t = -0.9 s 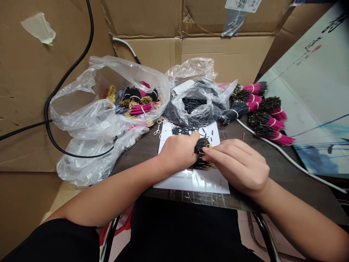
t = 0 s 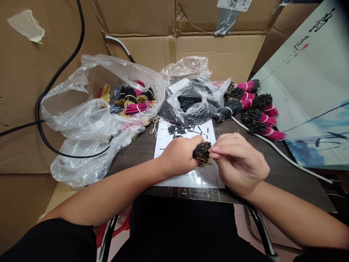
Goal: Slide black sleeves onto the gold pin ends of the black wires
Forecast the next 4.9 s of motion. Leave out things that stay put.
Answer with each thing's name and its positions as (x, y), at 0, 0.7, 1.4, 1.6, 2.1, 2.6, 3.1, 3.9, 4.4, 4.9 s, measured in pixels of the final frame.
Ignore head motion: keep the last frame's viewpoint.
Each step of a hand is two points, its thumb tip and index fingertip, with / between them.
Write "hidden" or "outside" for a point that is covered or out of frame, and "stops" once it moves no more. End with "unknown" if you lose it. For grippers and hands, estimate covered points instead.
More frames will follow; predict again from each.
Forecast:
bundle of black wires with gold pins: (201, 151) (202, 151) (195, 147) (195, 148) (197, 151) (198, 150) (198, 149) (199, 149) (196, 147) (193, 146)
left hand: (201, 155)/(200, 150) (207, 156)/(200, 149) (196, 149)/(202, 144) (197, 150)/(203, 144) (205, 156)/(203, 146) (205, 157)/(202, 145) (201, 153)/(200, 143) (202, 153)/(200, 142) (200, 151)/(201, 143) (199, 148)/(202, 145)
right hand: (210, 152)/(214, 151) (204, 162)/(206, 157) (208, 145)/(205, 138) (211, 143)/(211, 140) (208, 161)/(209, 157) (205, 163)/(206, 158) (207, 161)/(211, 157) (206, 163)/(206, 161) (205, 162)/(205, 149) (207, 148)/(206, 145)

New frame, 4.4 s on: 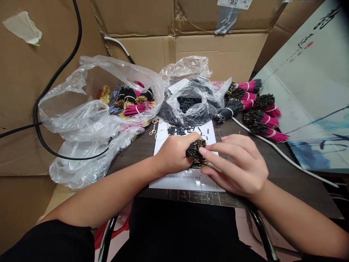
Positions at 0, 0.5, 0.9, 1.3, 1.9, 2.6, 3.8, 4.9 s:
left hand: (200, 154)/(200, 146) (198, 150)/(201, 147) (205, 151)/(199, 150) (199, 157)/(199, 151) (202, 160)/(200, 149) (199, 155)/(198, 148) (201, 147)/(198, 150) (196, 150)/(194, 150)
right hand: (204, 165)/(204, 153) (206, 151)/(206, 147) (210, 148)/(205, 144) (219, 151)/(218, 146) (215, 166)/(206, 164) (210, 166)/(202, 163) (216, 150)/(216, 144) (208, 158)/(206, 151)

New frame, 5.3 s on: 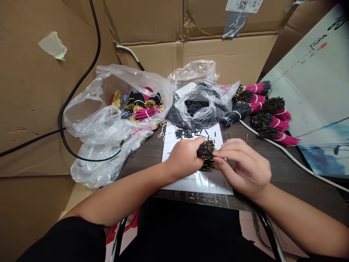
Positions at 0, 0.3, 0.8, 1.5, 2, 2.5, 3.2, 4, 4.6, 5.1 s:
bundle of black wires with gold pins: (206, 149) (205, 148) (190, 133) (182, 128) (185, 129) (201, 149) stops
left hand: (203, 153)/(202, 152) (201, 152)/(201, 150) (197, 135)/(196, 138) (194, 124)/(191, 135) (195, 127)/(193, 135) (204, 153)/(200, 151) (204, 154)/(207, 150) (206, 153)/(204, 153) (208, 155)/(203, 150) (209, 154)/(203, 150)
right hand: (216, 161)/(216, 155) (214, 160)/(211, 155) (203, 135)/(199, 131) (197, 135)/(197, 133) (197, 134)/(197, 134) (215, 146)/(210, 147) (215, 145)/(213, 143) (214, 146)/(212, 147) (218, 164)/(217, 160) (216, 163)/(214, 158)

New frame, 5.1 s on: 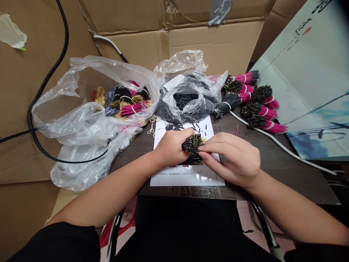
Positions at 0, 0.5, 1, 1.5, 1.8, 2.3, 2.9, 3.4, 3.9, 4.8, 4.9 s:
bundle of black wires with gold pins: (192, 143) (192, 143) (192, 142) (187, 138) (187, 141) (191, 143) (192, 143) (189, 139) stops
left hand: (198, 148)/(192, 144) (198, 147)/(192, 143) (195, 147)/(191, 143) (197, 141)/(190, 143) (200, 143)/(193, 145) (195, 147)/(193, 145) (196, 148)/(194, 145) (192, 143)/(191, 142) (190, 138)/(187, 140) (201, 140)/(189, 144) (199, 139)/(188, 143)
right hand: (203, 156)/(200, 151) (203, 156)/(200, 151) (202, 157)/(196, 151) (206, 145)/(201, 131) (206, 141)/(201, 136) (212, 143)/(210, 139) (204, 155)/(200, 150) (200, 155)/(196, 143) (193, 156)/(190, 138) (206, 140)/(204, 137) (209, 141)/(208, 137)

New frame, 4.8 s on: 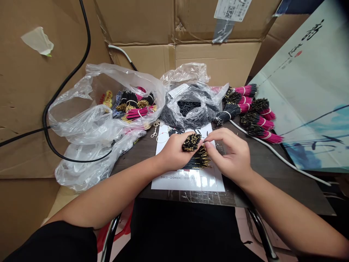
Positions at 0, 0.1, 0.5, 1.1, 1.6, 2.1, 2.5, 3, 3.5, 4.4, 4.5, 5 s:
bundle of black wires with gold pins: (191, 142) (191, 142) (193, 144) (194, 142) (194, 142) (194, 143) (182, 130) (184, 132) (182, 130) (192, 143) stops
left hand: (204, 145)/(192, 149) (202, 145)/(191, 148) (193, 149)/(194, 147) (192, 148)/(192, 146) (191, 148)/(190, 145) (192, 148)/(191, 146) (191, 132)/(186, 137) (189, 135)/(187, 138) (191, 131)/(187, 136) (193, 148)/(191, 149) stops
right hand: (209, 146)/(207, 143) (212, 147)/(211, 143) (207, 156)/(203, 151) (206, 156)/(202, 150) (206, 157)/(201, 153) (203, 158)/(198, 152) (206, 135)/(204, 132) (196, 134)/(198, 136) (205, 133)/(204, 135) (207, 155)/(203, 150) stops

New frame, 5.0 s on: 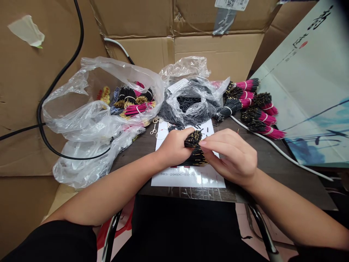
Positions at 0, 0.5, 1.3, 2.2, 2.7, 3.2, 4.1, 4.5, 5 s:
bundle of black wires with gold pins: (193, 139) (193, 139) (169, 117) (175, 120) (192, 138) (190, 138) (192, 141) stops
left hand: (192, 145)/(191, 145) (191, 145)/(192, 143) (180, 114)/(180, 124) (185, 118)/(182, 127) (201, 144)/(193, 146) (198, 143)/(196, 145) (194, 147)/(194, 145) stops
right hand: (207, 151)/(201, 144) (205, 152)/(200, 145) (198, 131)/(190, 126) (193, 134)/(191, 135) (203, 139)/(200, 139) (206, 138)/(205, 136) (208, 155)/(200, 152) (207, 153)/(198, 151) (207, 151)/(198, 150)

